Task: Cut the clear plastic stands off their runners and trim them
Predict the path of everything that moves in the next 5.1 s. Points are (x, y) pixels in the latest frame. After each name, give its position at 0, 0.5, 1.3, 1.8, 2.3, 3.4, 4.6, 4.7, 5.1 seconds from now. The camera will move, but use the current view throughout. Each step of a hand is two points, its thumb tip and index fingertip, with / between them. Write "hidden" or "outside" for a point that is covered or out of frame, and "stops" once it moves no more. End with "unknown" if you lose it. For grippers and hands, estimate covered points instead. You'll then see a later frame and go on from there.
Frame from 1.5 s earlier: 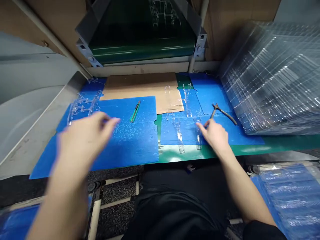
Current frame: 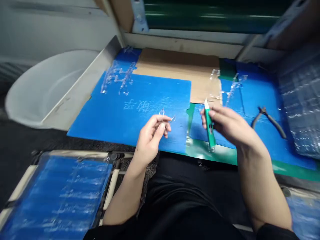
green utility knife: (210, 125) (250, 160) (245, 168) (256, 158) (252, 172) (256, 180) (261, 174) (268, 176) (258, 169)
clear plastic stand: (165, 120) (194, 139) (195, 146) (204, 153) (209, 163) (210, 169) (206, 136) (205, 135) (201, 139)
left hand: (167, 122)/(171, 120) (218, 147)/(226, 147) (229, 157)/(233, 157) (234, 151)/(238, 159) (240, 161)/(240, 173) (243, 167)/(237, 176) (229, 137)/(240, 126) (246, 156)/(253, 137) (243, 159)/(237, 154)
right hand: (205, 108)/(199, 112) (248, 161)/(238, 145) (247, 165)/(239, 142) (256, 159)/(253, 156) (250, 174)/(253, 161) (255, 186)/(258, 172) (247, 164)/(246, 167) (249, 163)/(250, 167) (262, 171)/(253, 165)

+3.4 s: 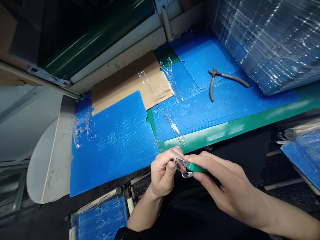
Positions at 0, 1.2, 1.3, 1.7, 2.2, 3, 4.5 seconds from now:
green utility knife: (196, 167) (215, 151) (222, 149) (206, 150) (202, 159) (220, 145) outside
clear plastic stand: (181, 166) (165, 139) (171, 134) (165, 142) (162, 147) (181, 157) hidden
left hand: (174, 164)/(184, 170) (145, 145)/(152, 127) (174, 150)/(165, 132) (181, 151)/(182, 146) (179, 152)/(178, 151) (214, 181)/(197, 173) unknown
right hand: (196, 174)/(182, 164) (194, 150)/(197, 153) (197, 148)/(199, 151) (203, 153)/(198, 149) (198, 162)/(196, 161) (209, 146)/(205, 144) outside

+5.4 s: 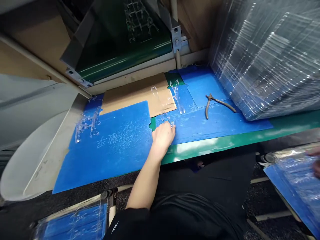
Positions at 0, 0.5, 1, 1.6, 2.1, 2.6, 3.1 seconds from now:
green utility knife: (292, 172) (193, 143) (188, 148) (192, 155) (198, 145) (191, 156) (190, 162)
clear plastic stand: (171, 130) (167, 146) (163, 152) (165, 155) (170, 160) (178, 159) (181, 165)
left hand: (174, 126)/(170, 131) (171, 150)/(171, 141) (169, 153)/(172, 151) (171, 158)/(176, 156) (178, 164)/(182, 160) (175, 156)/(183, 163) (176, 160)/(183, 169)

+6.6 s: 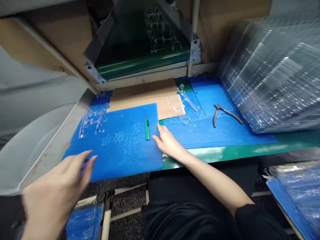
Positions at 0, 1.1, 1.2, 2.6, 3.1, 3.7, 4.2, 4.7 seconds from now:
grey-handled cutting pliers: (222, 114) (216, 154) (207, 160) (193, 159) (194, 160) (199, 153) (221, 167) (226, 157)
clear plastic stand: (177, 110) (178, 113) (177, 118) (180, 138) (181, 142) (188, 138) (187, 131) (187, 131)
clear plastic stand: (188, 99) (203, 115) (208, 118) (209, 133) (212, 136) (217, 135) (218, 135) (215, 118)
clear plastic runner: (182, 105) (190, 120) (193, 123) (195, 138) (197, 141) (202, 136) (206, 132) (227, 127)
left hand: (103, 162)/(113, 148) (179, 113)/(174, 117) (178, 118)/(173, 123) (179, 132)/(177, 138) (181, 133)/(179, 140) (189, 129)/(186, 135) (209, 129)/(211, 124) (220, 129)/(206, 129)
right hand: (155, 134)/(154, 123) (211, 155)/(208, 158) (202, 163)/(200, 167) (188, 164)/(187, 169) (190, 166)/(190, 174) (195, 155)/(194, 166) (218, 171)/(213, 182) (220, 159)/(212, 165)

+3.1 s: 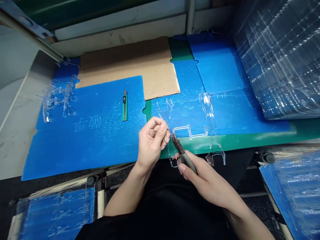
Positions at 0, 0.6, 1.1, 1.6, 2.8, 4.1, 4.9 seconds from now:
grey-handled cutting pliers: (184, 155) (191, 148) (216, 165) (222, 152) (200, 156) (204, 157) (218, 145)
clear plastic stand: (169, 133) (178, 128) (178, 119) stops
clear plastic stand: (211, 127) (219, 124) (218, 121) (220, 100) (190, 134) (195, 133) (210, 126)
clear plastic runner: (190, 132) (198, 124) (204, 117) (235, 113) (211, 134) (216, 136) (224, 123)
left hand: (168, 122)/(166, 130) (180, 115)/(176, 124) (208, 114)/(211, 107) (225, 116)/(203, 116) (201, 140)/(186, 146) (208, 142)/(191, 147) (224, 126)/(203, 133)
right hand: (179, 163)/(179, 170) (186, 151)/(185, 160) (213, 171)/(206, 179) (218, 156)/(207, 159) (199, 160)/(195, 168) (204, 161)/(198, 169) (225, 146)/(214, 155)

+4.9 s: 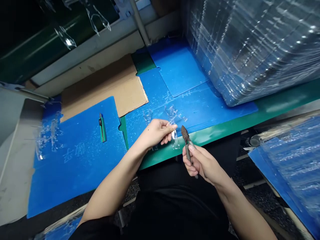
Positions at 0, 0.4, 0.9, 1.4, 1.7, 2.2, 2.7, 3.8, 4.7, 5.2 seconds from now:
grey-handled cutting pliers: (188, 143) (208, 150) (213, 130) (196, 91) stops
green utility knife: (102, 128) (102, 128) (102, 128) (102, 128) (102, 128) (103, 128) hidden (168, 160) (169, 155) (169, 163)
clear plastic stand: (174, 128) (174, 126) (174, 126) (174, 126) (174, 134) (71, 170) (73, 179) (127, 160) (130, 168) (141, 173)
clear plastic runner: (187, 121) (193, 114) (4, 111) hidden hidden hidden hidden hidden hidden hidden
left hand: (184, 126)/(170, 136) (187, 116)/(180, 99) (25, 129)/(39, 125) (67, 149)/(71, 151) (140, 148)/(146, 146) (41, 165)/(46, 156) (34, 170)/(44, 154) (136, 166)/(140, 163) (140, 175)/(144, 173) (129, 174)/(144, 179)
right hand: (187, 145)/(184, 155) (210, 154)/(201, 160) (197, 141)/(203, 132) (169, 106)/(181, 109) (166, 129)/(178, 138) (81, 131)/(98, 129) unknown

